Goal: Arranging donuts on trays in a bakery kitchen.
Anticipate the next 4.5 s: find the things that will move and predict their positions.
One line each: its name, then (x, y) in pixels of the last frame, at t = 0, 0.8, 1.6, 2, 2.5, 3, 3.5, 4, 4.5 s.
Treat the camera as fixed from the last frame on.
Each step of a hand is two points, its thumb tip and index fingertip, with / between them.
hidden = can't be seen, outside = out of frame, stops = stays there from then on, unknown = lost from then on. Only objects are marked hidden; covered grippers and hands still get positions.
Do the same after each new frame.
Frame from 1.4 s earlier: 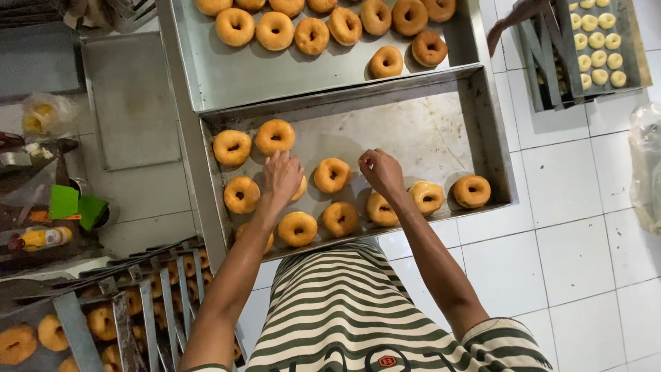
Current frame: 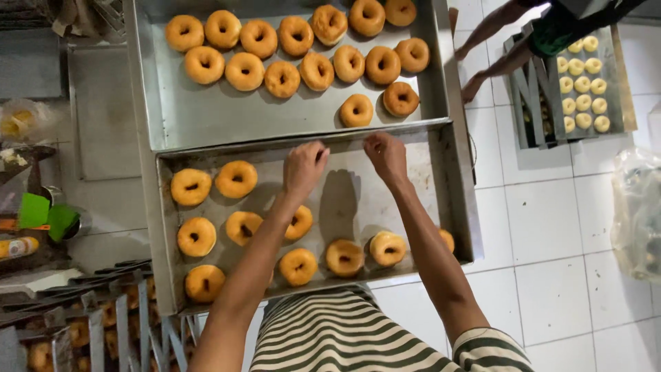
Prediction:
light golden donut: (356, 111) (356, 111) (342, 97) (333, 98) (307, 164) (289, 165) stops
left hand: (328, 151)/(320, 154) (329, 107)/(323, 107) (324, 108)/(321, 106) (313, 109)/(309, 107) (292, 165)/(288, 163) (285, 183)/(280, 176) (289, 193)/(284, 187) (315, 187)/(309, 188) (333, 180)/(327, 175)
right hand: (365, 144)/(367, 141) (362, 110)/(362, 111) (362, 101)/(360, 98) (355, 102)/(352, 100) (331, 158)/(331, 154) (344, 185)/(349, 185) (364, 201)/(366, 206) (387, 185)/(391, 192) (400, 114)/(404, 116)

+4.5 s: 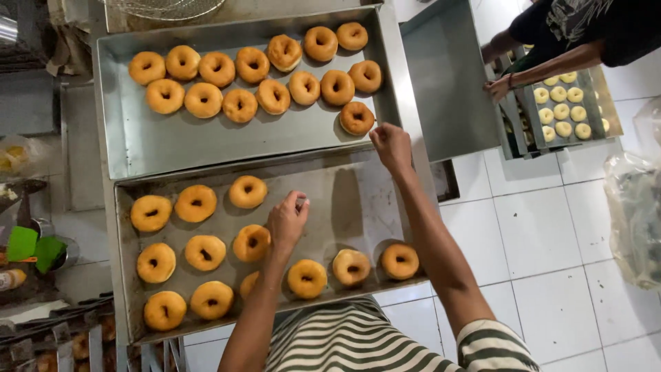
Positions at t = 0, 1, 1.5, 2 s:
darker brown donut: (356, 118) (345, 115) (314, 130) (310, 130)
left hand: (307, 201)/(302, 196) (333, 123)/(329, 110) (290, 130)/(290, 126) (297, 140)/(290, 142)
right hand: (371, 132)/(376, 134) (355, 111)/(354, 107) (332, 124)/(336, 124) (334, 114)/(330, 110)

